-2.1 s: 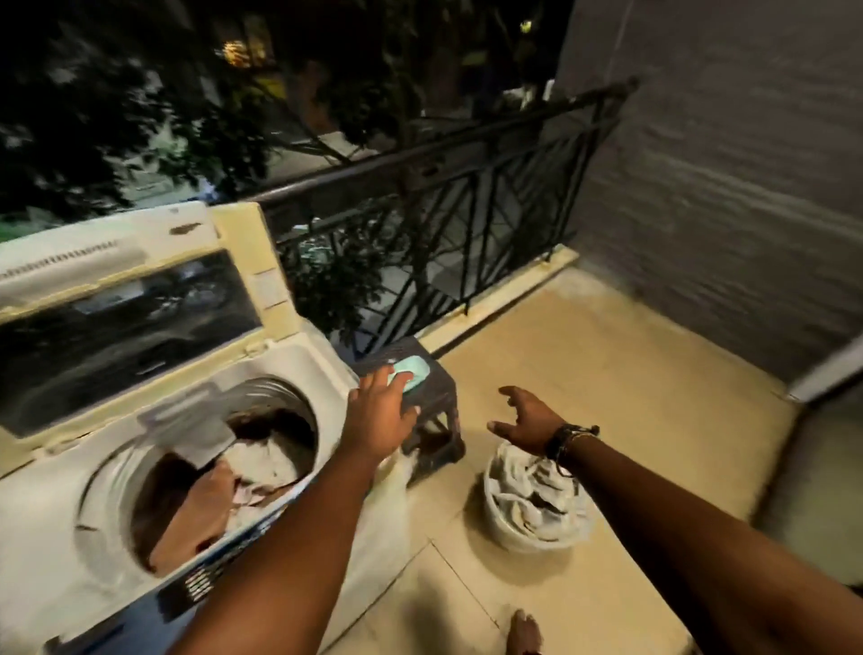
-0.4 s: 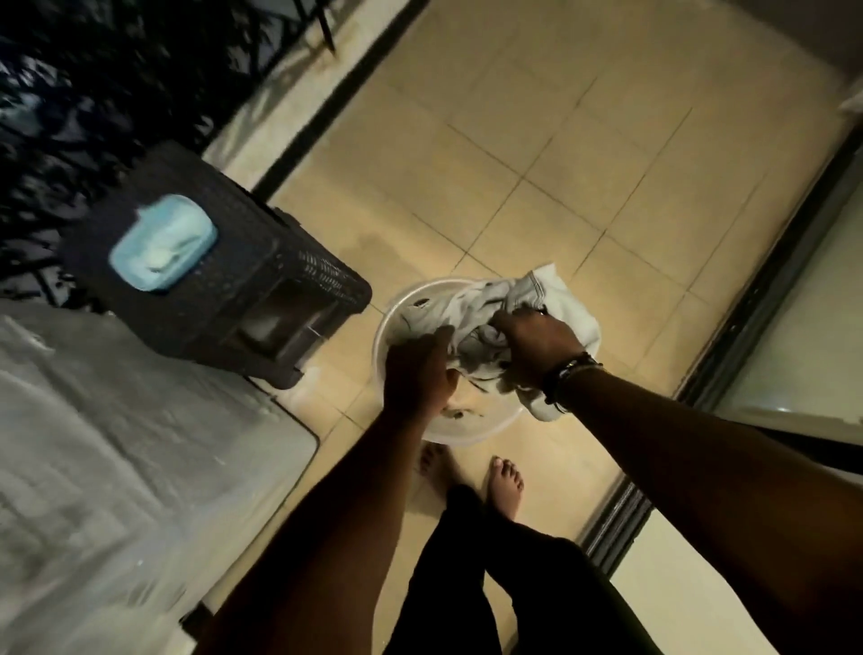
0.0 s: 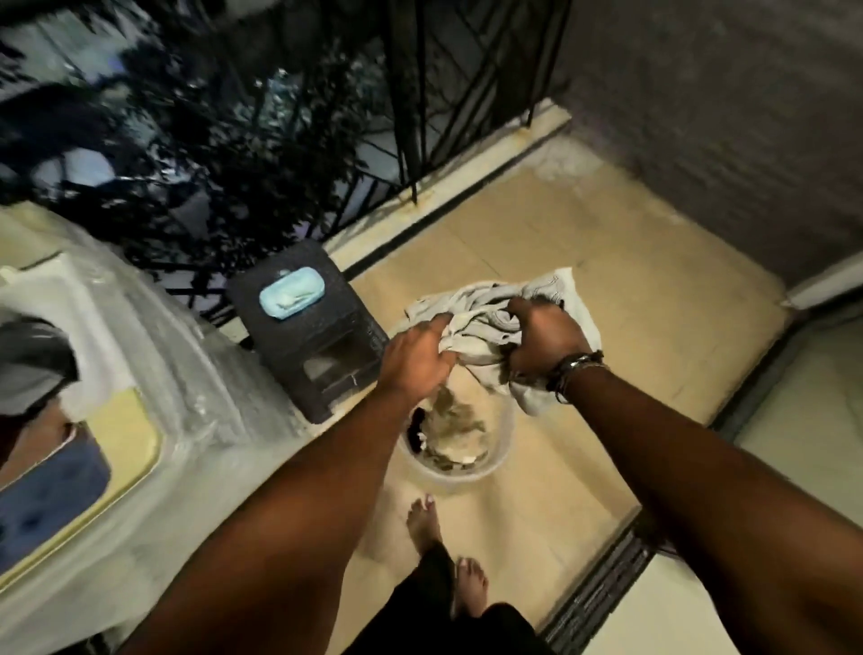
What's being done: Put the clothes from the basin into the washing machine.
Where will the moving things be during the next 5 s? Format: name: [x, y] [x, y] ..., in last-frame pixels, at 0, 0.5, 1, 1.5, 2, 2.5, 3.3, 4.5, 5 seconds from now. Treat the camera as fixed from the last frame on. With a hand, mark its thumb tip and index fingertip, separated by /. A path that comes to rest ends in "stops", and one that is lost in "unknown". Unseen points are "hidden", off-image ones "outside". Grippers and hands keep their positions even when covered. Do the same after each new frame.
bundle of white and beige clothes: [488, 331] [292, 285] outside outside outside outside [35, 457] [35, 457] hidden
left hand: [453, 352]/[446, 312] [193, 320]/[172, 261] unknown
right hand: [503, 363]/[505, 315] [318, 275]/[300, 201] unknown

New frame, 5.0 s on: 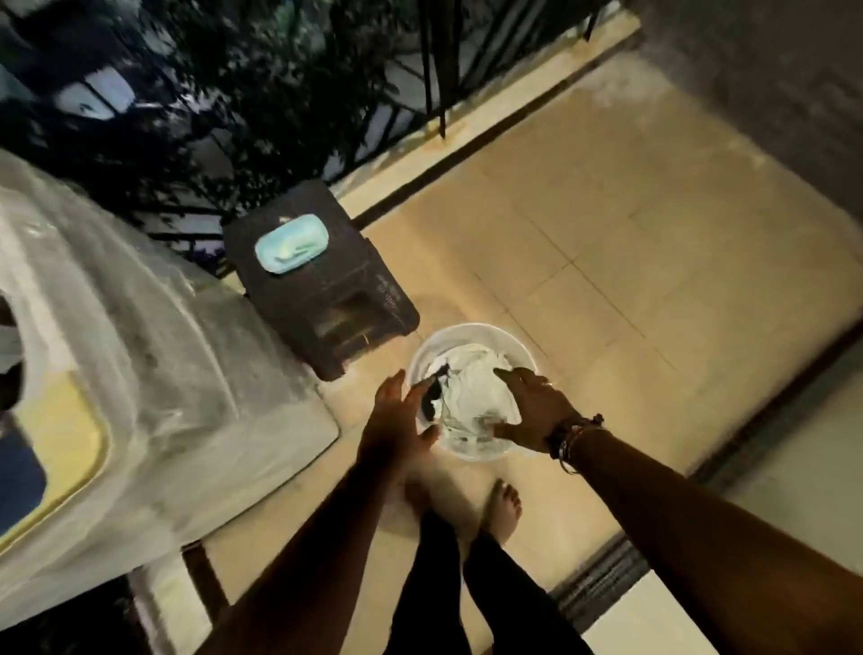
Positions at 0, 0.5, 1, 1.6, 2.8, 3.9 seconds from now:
large off-white sheet: [472, 392] [472, 392] [472, 388] [476, 405] [495, 402] [537, 390]
left hand: [439, 427]/[427, 375] [480, 413]/[463, 365] [477, 405]/[469, 374] [488, 403]/[489, 381] [512, 412]/[505, 379] [603, 351]/[584, 309]
right hand: [485, 431]/[500, 366] [483, 414]/[476, 364] [485, 398]/[478, 376] [500, 400]/[491, 387] [522, 414]/[502, 377] [586, 504]/[654, 383]

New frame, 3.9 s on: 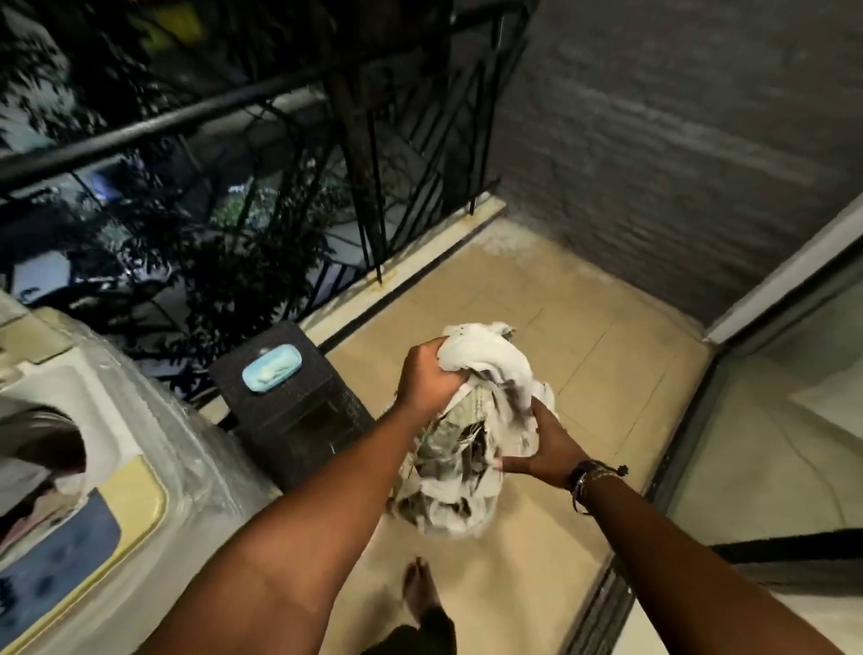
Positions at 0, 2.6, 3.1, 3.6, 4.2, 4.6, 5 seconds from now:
large off-white sheet: [465, 425] hidden outside outside outside outside outside

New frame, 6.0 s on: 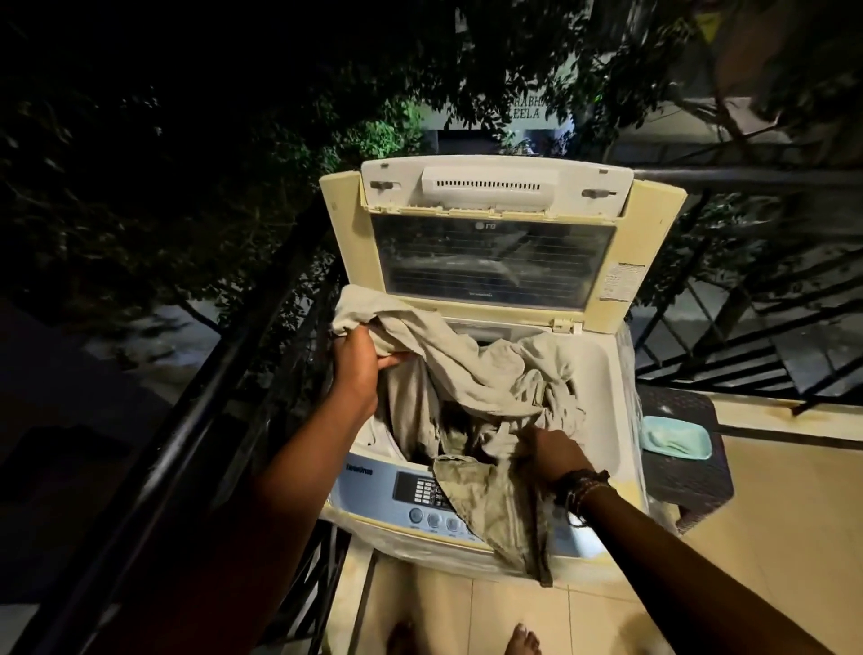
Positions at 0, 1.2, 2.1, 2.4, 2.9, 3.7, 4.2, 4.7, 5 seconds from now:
left hand: [364, 332]/[378, 317] [450, 446]/[453, 388] [456, 427]/[439, 388] [456, 417]/[451, 382] [596, 446]/[586, 398] outside outside outside outside
right hand: [518, 462]/[522, 438] [476, 424]/[492, 383] [481, 432]/[486, 396] [482, 423]/[495, 378] [601, 458]/[632, 403] outside outside outside outside

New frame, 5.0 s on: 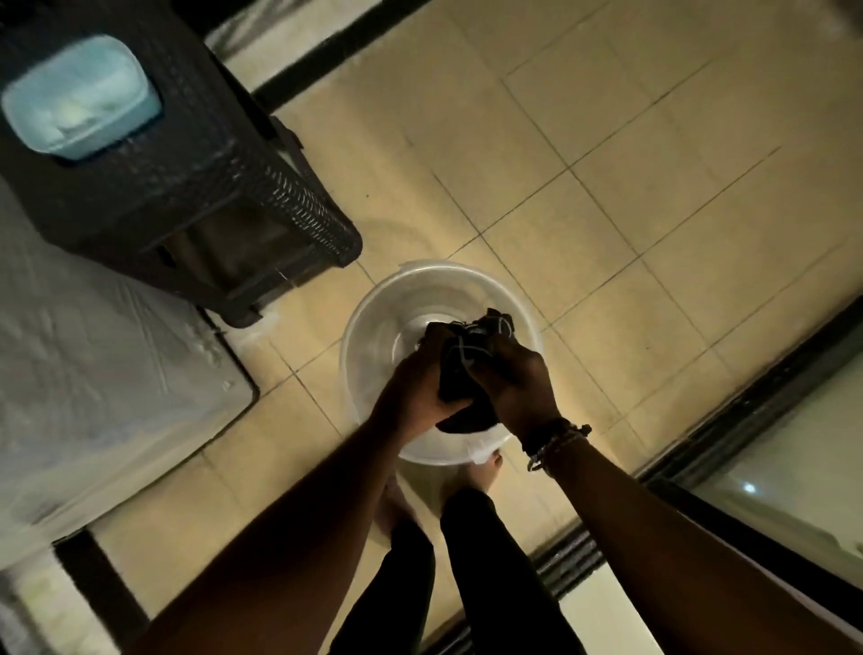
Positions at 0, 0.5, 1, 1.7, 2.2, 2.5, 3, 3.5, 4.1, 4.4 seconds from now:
black garment with white stitching: [468, 371] [516, 469] outside hidden hidden hidden outside outside stops
left hand: [479, 396]/[458, 338] [432, 562]/[540, 457] unknown
right hand: [469, 356]/[466, 347] [618, 523]/[586, 477] unknown

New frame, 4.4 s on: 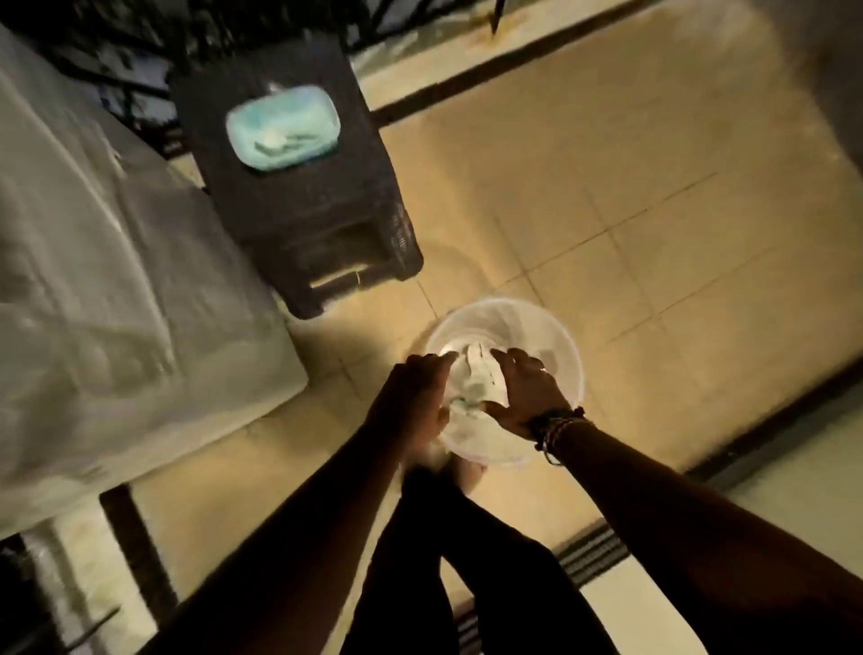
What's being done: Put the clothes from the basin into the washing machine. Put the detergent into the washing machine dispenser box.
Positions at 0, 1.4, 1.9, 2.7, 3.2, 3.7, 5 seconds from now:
small white cloth: [472, 385] [551, 249] hidden hidden outside outside outside
left hand: [450, 415]/[452, 356] [638, 361]/[596, 190] unknown
right hand: [477, 405]/[496, 349] [621, 350]/[631, 198] unknown

